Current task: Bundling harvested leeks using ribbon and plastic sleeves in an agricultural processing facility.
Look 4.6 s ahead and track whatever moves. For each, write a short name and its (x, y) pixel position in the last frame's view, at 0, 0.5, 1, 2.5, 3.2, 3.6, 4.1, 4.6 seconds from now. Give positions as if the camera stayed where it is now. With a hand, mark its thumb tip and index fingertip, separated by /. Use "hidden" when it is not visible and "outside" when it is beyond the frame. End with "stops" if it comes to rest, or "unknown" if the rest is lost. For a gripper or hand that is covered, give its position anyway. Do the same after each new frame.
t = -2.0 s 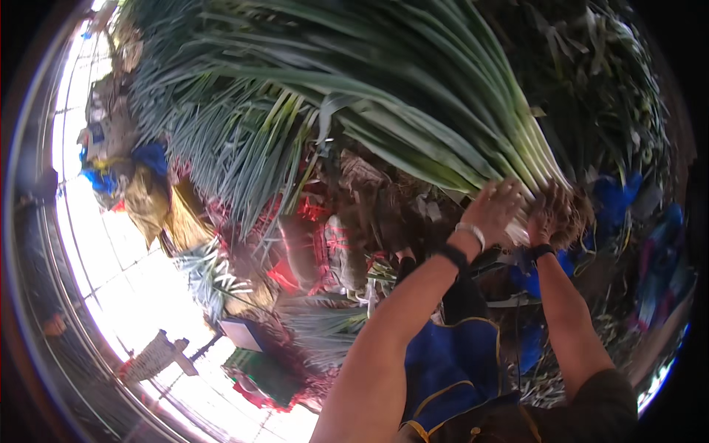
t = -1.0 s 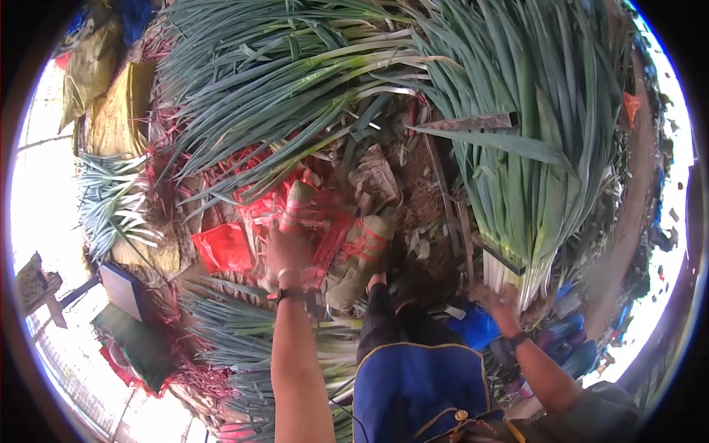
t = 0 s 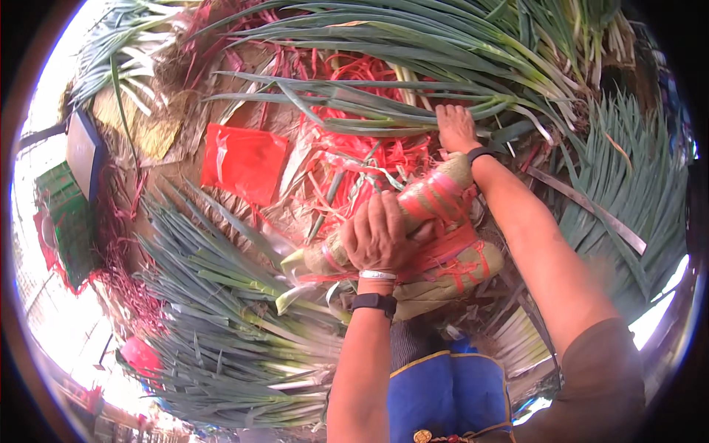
small stool wrapped in sacking and red ribbon: (404, 244) (417, 243) (480, 241) (510, 265) (561, 214) (581, 208) (574, 219) hidden
single loose leek: (382, 113) (409, 33) (480, 1) (413, 34) stops
left hand: (429, 220)/(388, 191) (427, 221)/(383, 195) (420, 214)/(383, 185) (404, 182)/(381, 183) (405, 204)/(373, 177) (418, 197)/(384, 167) (408, 210)/(377, 178) unknown
right hand: (443, 125)/(439, 109) (475, 56)/(482, 42) (520, 13)/outside (498, 283)/(496, 275) (517, 101)/(517, 98) (513, 103)/(514, 96) (487, 98)/(484, 99) (477, 95)/(477, 93)

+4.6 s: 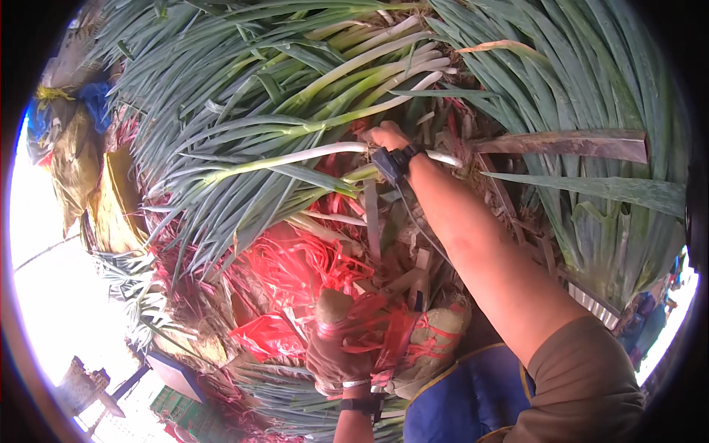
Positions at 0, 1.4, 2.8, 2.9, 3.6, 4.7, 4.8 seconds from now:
long knife with red-wrapped handle: hidden (564, 423) (577, 386) (578, 386) (601, 366) (614, 343) (615, 339)
clump of brown leek roots: hidden hidden (595, 308) (595, 308) (591, 309) (588, 292) (588, 293)
right hand: (361, 141)/(364, 134) (561, 437)/(565, 407) (577, 409)/(569, 395) (578, 409)/(571, 394) (601, 392)/(597, 378) (616, 363)/(615, 343) (618, 356)/(616, 337)

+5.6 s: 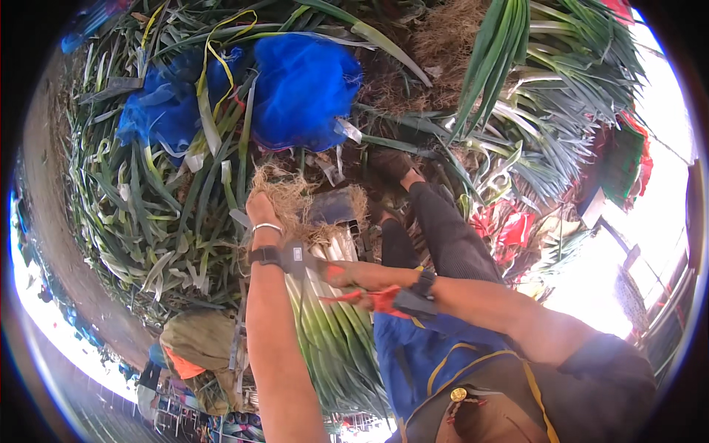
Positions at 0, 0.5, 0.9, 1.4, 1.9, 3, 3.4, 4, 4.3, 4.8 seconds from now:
long knife with red-wrapped handle: (301, 258) (282, 248) (272, 209) (338, 250) (332, 251) (443, 79) (416, 95) stops
clump of brown leek roots: (281, 195) (282, 183) (175, 166) (239, 145) stops
left hand: (262, 192)/(268, 186) (261, 176)/(270, 172) (172, 162)/(168, 151) (260, 220)/(231, 211) (247, 197)/(254, 197) (325, 274)/(297, 280) (324, 271)/(298, 275) (323, 271)/(298, 273) (322, 266)/(297, 271) (300, 271)/(280, 277)
right hand: (335, 284)/(330, 281) (304, 277)/(299, 270) (307, 247)/(302, 246) (354, 275)/(344, 265) (341, 270)/(344, 275) (443, 135)/(443, 104) (310, 285)/(282, 276) (319, 273)/(293, 264) (311, 273)/(286, 265) (385, 242)/(378, 228)

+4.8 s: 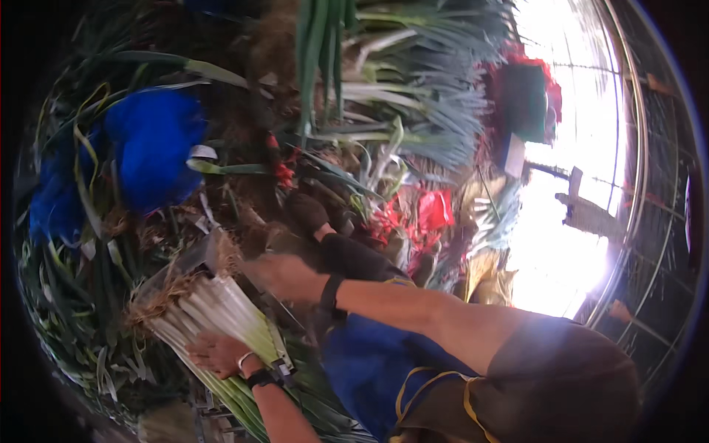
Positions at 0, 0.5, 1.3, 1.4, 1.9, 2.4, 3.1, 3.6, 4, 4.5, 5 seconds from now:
red ribbon strip: hidden hidden hidden hidden (403, 137) (264, 157) (250, 255) (296, 211) (310, 200) stops
left hand: (202, 335)/(188, 346) (191, 359)/(174, 358) (182, 339)/(165, 328) (184, 341)/(167, 331) (202, 362)/(183, 354) (210, 352)/(195, 352) (196, 327)/(180, 350) (226, 288)/(216, 280) (253, 250)/(217, 247) (226, 261)/(228, 264) (202, 244)/(208, 244)
right hand: (263, 279)/(249, 266) (386, 210)/(387, 210) (415, 165)/(415, 164) (412, 170)/(413, 170) (416, 128)/(413, 132) (239, 107)/(234, 108) (262, 233)/(256, 238) (308, 209)/(296, 206) (262, 170)/(253, 163) (305, 129)/(303, 129) (272, 147)/(275, 137)

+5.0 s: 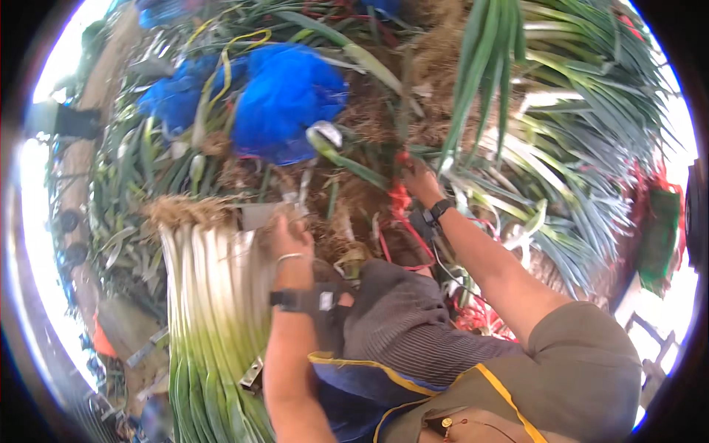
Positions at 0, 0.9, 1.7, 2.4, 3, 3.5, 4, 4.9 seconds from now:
long knife with red-wrapped handle: (402, 127) (330, 178) (323, 156) (339, 133) (401, 37) (381, 61) stops
red ribbon strip: (414, 238) (414, 238) (414, 238) (414, 238) (414, 238) (418, 227) (393, 197) (314, 278)
left hand: (275, 213)/(281, 217) (281, 228)/(292, 222) (297, 214)/(310, 205) (293, 227)/(302, 221) (353, 223)/(354, 232) (355, 239)/(334, 229) (408, 227)/(392, 200) (320, 227)/(331, 218)
right hand: (402, 170)/(410, 163) (419, 213)/(404, 197) (335, 116)/(316, 106) (355, 101)/(336, 93) (426, 27)/(410, 15) (418, 198)/(432, 200) (397, 209)/(395, 217) (323, 203)/(308, 206)

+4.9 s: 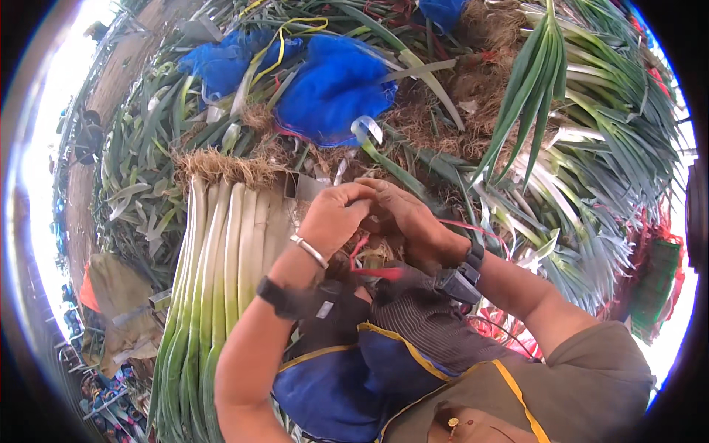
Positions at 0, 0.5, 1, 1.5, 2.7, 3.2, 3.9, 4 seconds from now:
red ribbon strip: (368, 253) (384, 226) (350, 238) hidden hidden hidden hidden hidden
left hand: (368, 209)/(378, 202) (364, 223)/(360, 218) (246, 174)/(256, 167) (181, 209)/(185, 199) (219, 221)/(222, 218) (223, 226)/(226, 224) (224, 240)/(227, 237) (223, 237)/(227, 235)
right hand: (380, 184)/(358, 186) (353, 259)/(352, 256) (358, 234)/(358, 234) (323, 233)/(320, 236) stops

